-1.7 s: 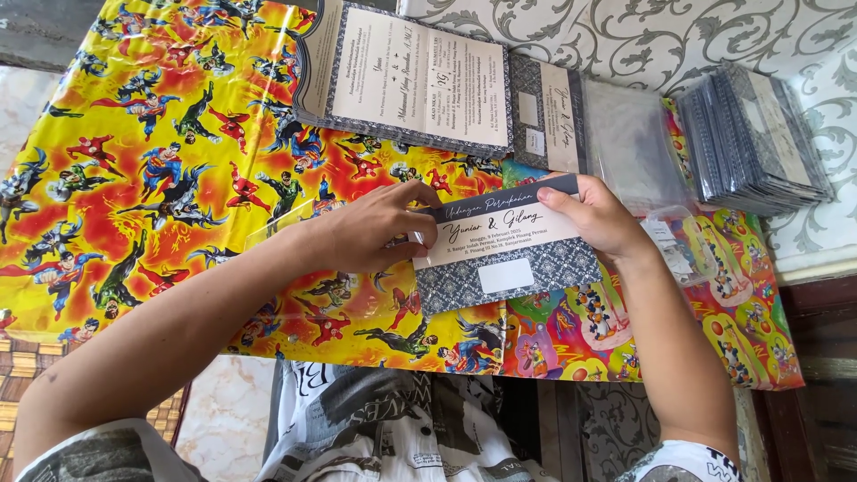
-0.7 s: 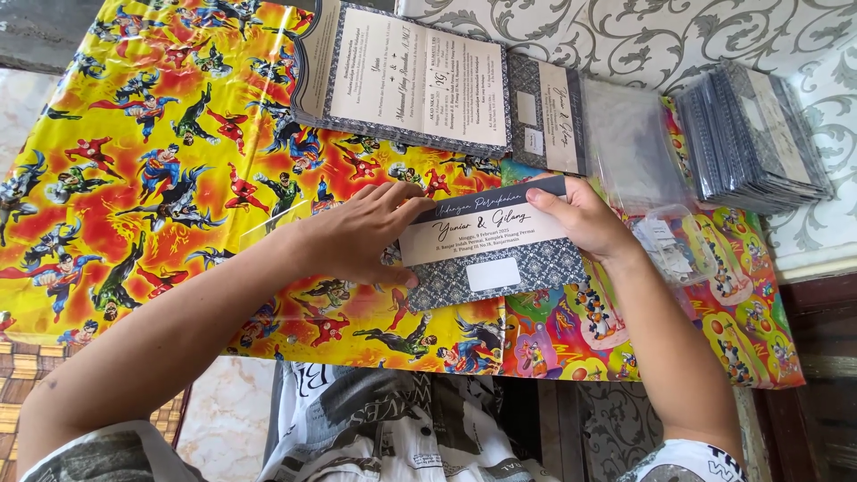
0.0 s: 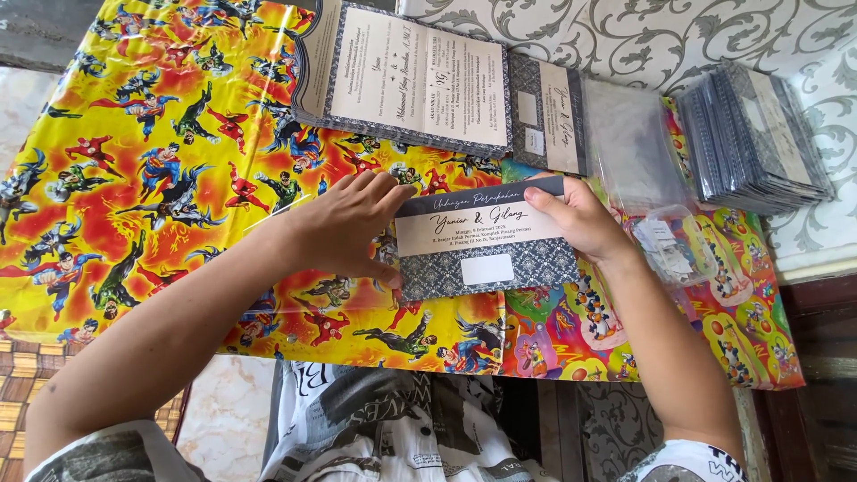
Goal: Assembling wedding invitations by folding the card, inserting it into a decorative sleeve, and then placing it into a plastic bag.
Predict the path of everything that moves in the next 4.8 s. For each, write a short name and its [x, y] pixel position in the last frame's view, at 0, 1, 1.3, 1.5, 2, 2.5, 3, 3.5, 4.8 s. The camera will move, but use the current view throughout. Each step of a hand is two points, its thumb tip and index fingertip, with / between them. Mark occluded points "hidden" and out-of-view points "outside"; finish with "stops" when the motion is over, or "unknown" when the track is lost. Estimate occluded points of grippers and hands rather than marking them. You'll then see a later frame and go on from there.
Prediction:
navy and cream folded invitation card: [485, 240] [473, 241] [471, 239] [475, 230] [463, 231] [451, 242] [442, 243] [485, 203] [453, 215]
clear plastic sleeve: [335, 249] [348, 248] [351, 246] [357, 236] [361, 231] [376, 238] [390, 239] [418, 191] [422, 207]
left hand: [406, 293]/[409, 196] [417, 287]/[419, 199] [426, 275]/[430, 192] [421, 313]/[435, 186] [416, 303]/[444, 187] [421, 308]/[464, 195] [431, 309]/[476, 207] [407, 283]/[428, 148] [415, 280]/[441, 166]
right hand: [526, 195]/[519, 197] [519, 197]/[509, 197] [524, 193]/[514, 193] [528, 186]/[521, 185] [524, 192]/[513, 188] [519, 197]/[505, 199] [508, 205]/[492, 204] [553, 171]/[549, 179] [516, 190]/[515, 190]

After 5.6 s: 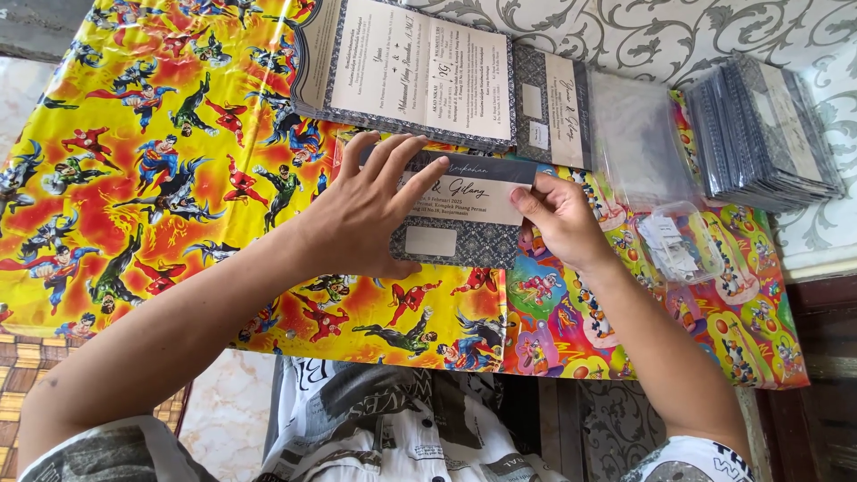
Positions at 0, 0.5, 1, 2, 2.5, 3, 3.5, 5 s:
navy and cream folded invitation card: [437, 208] [425, 206] [410, 202] [403, 215] stops
clear plastic sleeve: [426, 205] [425, 206] [415, 202] [410, 215] stops
left hand: [419, 274]/[442, 159] [417, 274]/[440, 157] [404, 272]/[418, 147] [408, 279]/[398, 177] [408, 281]/[400, 176] [406, 281]/[400, 177] [406, 282]/[400, 176] [399, 270]/[405, 171]
right hand: [512, 196]/[499, 186] [516, 195]/[510, 197] [510, 198]/[497, 212] [510, 241]/[505, 207] [510, 243]/[508, 207] [511, 243]/[509, 205] [590, 201]/[590, 187] [675, 215]/[669, 225]

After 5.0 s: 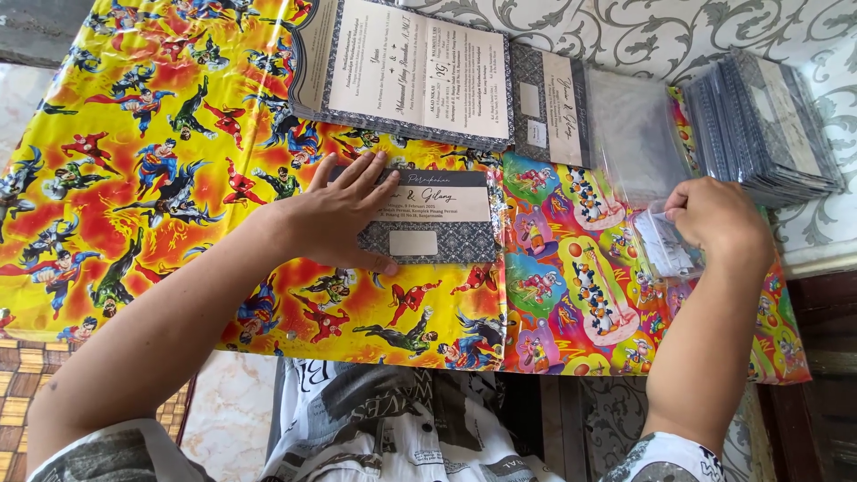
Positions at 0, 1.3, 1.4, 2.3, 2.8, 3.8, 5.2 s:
navy and cream folded invitation card: [403, 216] [403, 215] [403, 216] [397, 217] [361, 207] [367, 229] [374, 224]
clear plastic sleeve: [410, 216] [410, 215] [410, 216] [404, 219] [368, 208] [374, 230] [381, 225]
small white paper slip: hidden [674, 225] [677, 223] [530, 194] [510, 206] [491, 207] [452, 236]
left hand: [400, 271]/[404, 172] [400, 271]/[403, 173] [400, 272]/[402, 173] [382, 273]/[421, 195] [414, 243]/[413, 207] [448, 276]/[458, 248] [445, 238]/[449, 231]
right hand: [674, 212]/[669, 222] [681, 220]/[680, 214] [675, 221]/[679, 208] [522, 197]/[539, 198] [506, 214]/[506, 209] [495, 224]/[496, 208] [457, 247]/[464, 241]

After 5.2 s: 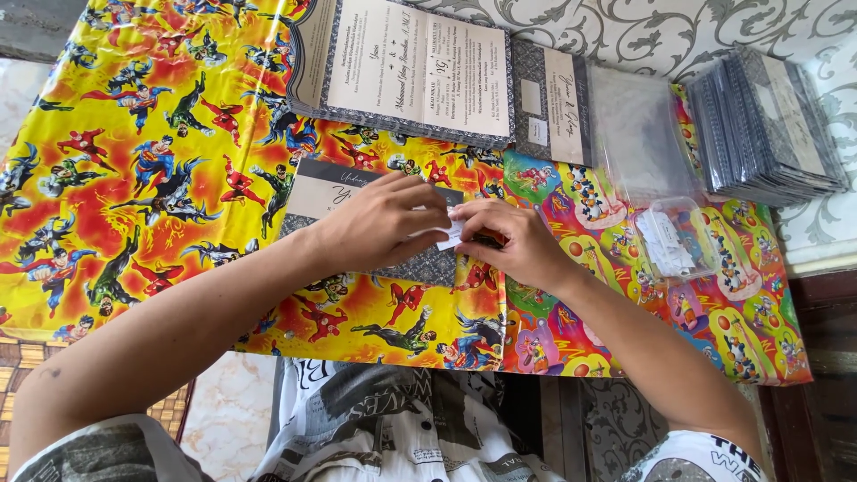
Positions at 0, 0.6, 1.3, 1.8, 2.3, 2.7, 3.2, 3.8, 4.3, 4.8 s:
small white paper slip: [451, 234] [452, 228] [446, 231] [442, 235] [438, 239] [432, 247] [429, 246] [424, 237] [420, 236] [405, 239]
left hand: [444, 237]/[448, 229] [422, 233]/[408, 179] [422, 231]/[407, 181] [421, 231]/[408, 180] [421, 231]/[408, 179] [420, 229]/[409, 179] [421, 230]/[408, 179] [421, 230]/[409, 181] [418, 225]/[409, 181] [408, 210]/[409, 182]
right hand: [456, 246]/[462, 240] [456, 245]/[468, 238] [463, 238]/[452, 237] [465, 246]/[446, 246] [470, 250]/[447, 248] [467, 253]/[444, 255] [471, 254]/[444, 248] [471, 257]/[442, 254] [476, 248]/[446, 245] [447, 279]/[430, 256]

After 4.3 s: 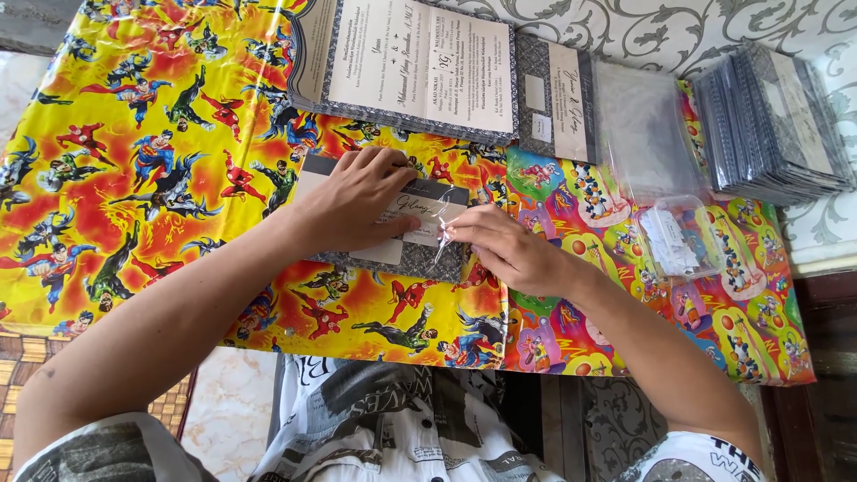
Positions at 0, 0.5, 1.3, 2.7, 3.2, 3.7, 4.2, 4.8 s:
navy and cream folded invitation card: [382, 218] [381, 216] [380, 216] [374, 203] [386, 202] stops
left hand: [420, 222]/[411, 178] [409, 207]/[411, 178] [410, 219]/[425, 178] [408, 244]/[445, 209] [437, 290]/[446, 249] [434, 274]/[414, 274] [425, 275]/[405, 274] [425, 278]/[408, 269]
right hand: [478, 245]/[448, 242] [449, 277]/[431, 253] [505, 207]/[494, 205] [487, 211]/[481, 183] [482, 224]/[478, 217] [478, 209]/[475, 211] [470, 208]/[469, 208] [474, 203]/[478, 181]

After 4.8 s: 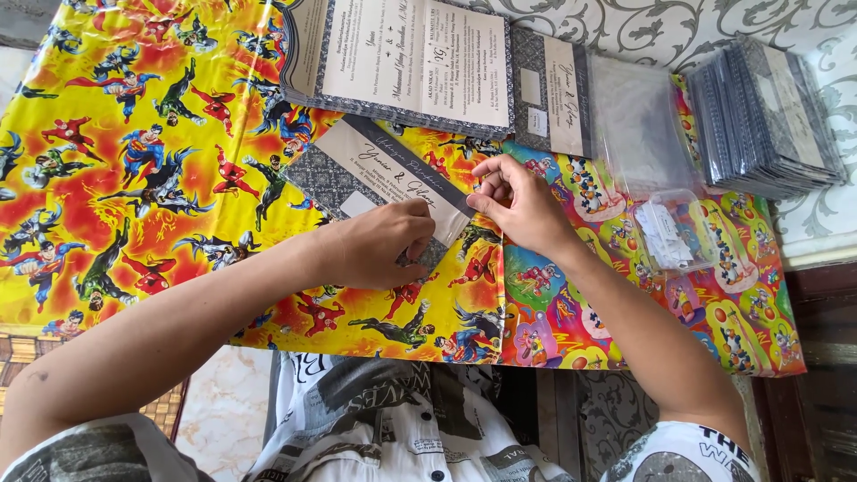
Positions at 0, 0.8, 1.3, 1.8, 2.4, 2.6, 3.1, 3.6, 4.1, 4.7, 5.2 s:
navy and cream folded invitation card: [379, 198] [381, 197] [371, 219] stops
clear plastic sleeve: [380, 199] [382, 199] [372, 219] [372, 225] stops
left hand: [423, 274]/[406, 265] [425, 271]/[438, 243] [438, 263]/[451, 229] [447, 266]/[454, 215] [444, 278]/[441, 197] [442, 280]/[439, 195] [447, 288]/[438, 188] [442, 287]/[433, 192] [441, 288]/[431, 192] [445, 286]/[431, 190] [454, 273]/[441, 190]
right hand: [471, 199]/[475, 176] [476, 190]/[468, 186] [465, 202]/[469, 185] [474, 200]/[469, 200] [453, 256]/[450, 263] [454, 274]/[452, 277] [462, 205]/[455, 202] [472, 212]/[459, 215] [467, 198]/[450, 196] [462, 195]/[452, 193] [460, 231]/[443, 229]

